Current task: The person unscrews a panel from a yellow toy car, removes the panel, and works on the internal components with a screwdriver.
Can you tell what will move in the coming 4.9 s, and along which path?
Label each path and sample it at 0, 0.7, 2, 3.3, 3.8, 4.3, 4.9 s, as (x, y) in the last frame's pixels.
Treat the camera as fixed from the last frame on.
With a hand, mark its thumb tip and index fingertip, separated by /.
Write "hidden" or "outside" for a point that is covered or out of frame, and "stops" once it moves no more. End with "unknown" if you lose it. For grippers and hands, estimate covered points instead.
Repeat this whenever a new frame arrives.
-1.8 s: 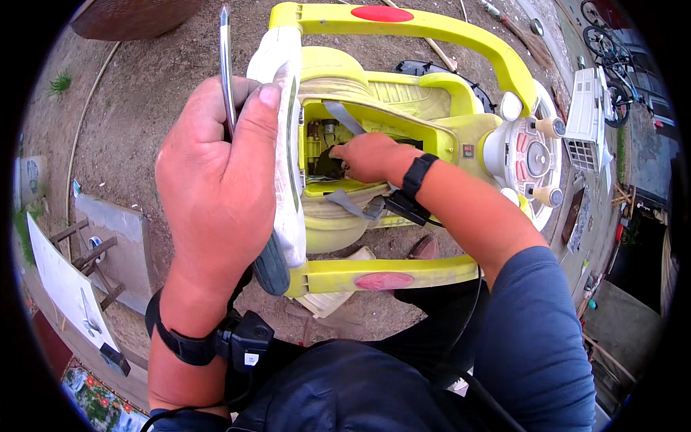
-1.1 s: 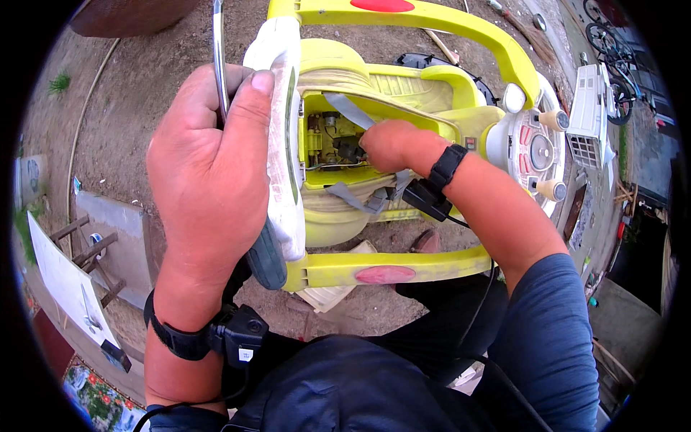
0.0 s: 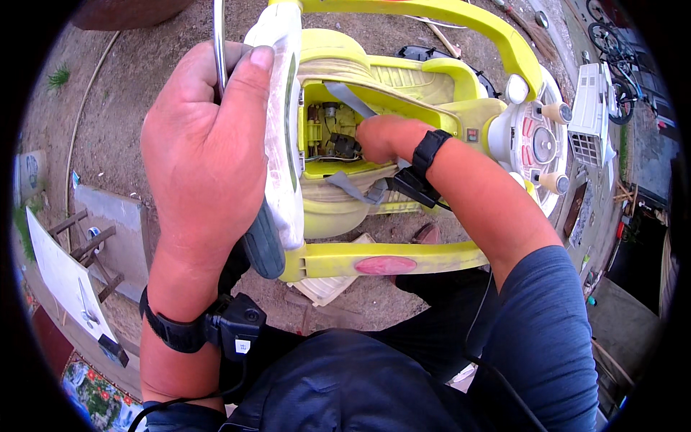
small black motor with wires: (344, 145) (340, 144) (338, 148) (329, 117) (327, 118) (330, 119) (332, 123)
left hand: (260, 59)/(259, 75) (262, 56)/(263, 60) (261, 55)/(264, 57) (252, 55)/(259, 60) (257, 56)/(261, 59) (259, 53)/(259, 69) (258, 55)/(261, 68)
right hand: (376, 152)/(378, 151) (373, 148)/(373, 147) (369, 148)/(366, 146) (344, 119)/(351, 112) (345, 115)/(348, 107) (349, 120)/(355, 113) (365, 124)/(362, 119)

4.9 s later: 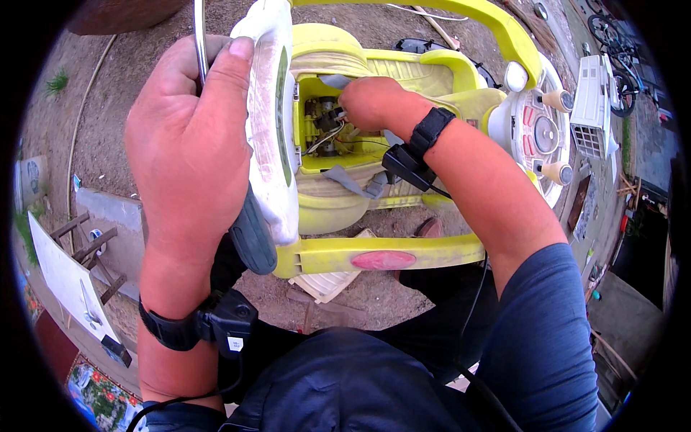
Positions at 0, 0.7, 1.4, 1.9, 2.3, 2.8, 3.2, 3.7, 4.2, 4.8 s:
screwdriver with grey and orange handle: (219, 145) (223, 143) (222, 144) (229, 143) (219, 128) (209, 117) (203, 113) (208, 116) (208, 108) (210, 118)
left hand: (241, 48)/(246, 62) (243, 49)/(249, 56) (242, 48)/(248, 54) (247, 50)/(254, 63) (244, 60)/(247, 66) (235, 65)/(241, 72) (235, 71)/(240, 73) (227, 68)/(233, 70) (232, 66)/(241, 70) (231, 64)/(238, 72)
right hand: (362, 118)/(359, 113) (366, 112)/(352, 103) (354, 101)/(345, 94) (349, 161)/(349, 161) (339, 140)/(348, 136) (329, 143)/(332, 136) (345, 148)/(347, 139) (341, 140)/(340, 135) (338, 137)/(339, 132) (327, 139)/(334, 135)

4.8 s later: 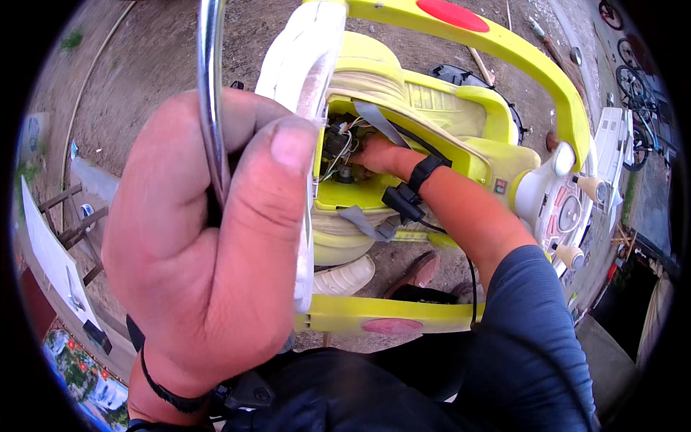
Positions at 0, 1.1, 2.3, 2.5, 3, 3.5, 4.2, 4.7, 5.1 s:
screwdriver with grey and orange handle: (229, 211) (231, 249) (211, 264) (215, 263) (219, 261) (219, 261) (221, 263) (221, 267) (222, 273)
left hand: (263, 133)/(270, 126) (238, 121)/(268, 141) (182, 146)/(226, 164) (186, 143)/(228, 164) (192, 142)/(229, 166) (191, 145)/(229, 166) (189, 146)/(230, 165) (192, 154)/(235, 171) unknown
right hand: (343, 159)/(350, 154) (483, 297)/(488, 245) (368, 313)/(389, 301) (369, 314)/(388, 295) (370, 313)/(391, 300) (368, 315)/(387, 294) (369, 313)/(388, 294) (368, 311)/(388, 298) (370, 310)/(388, 290)

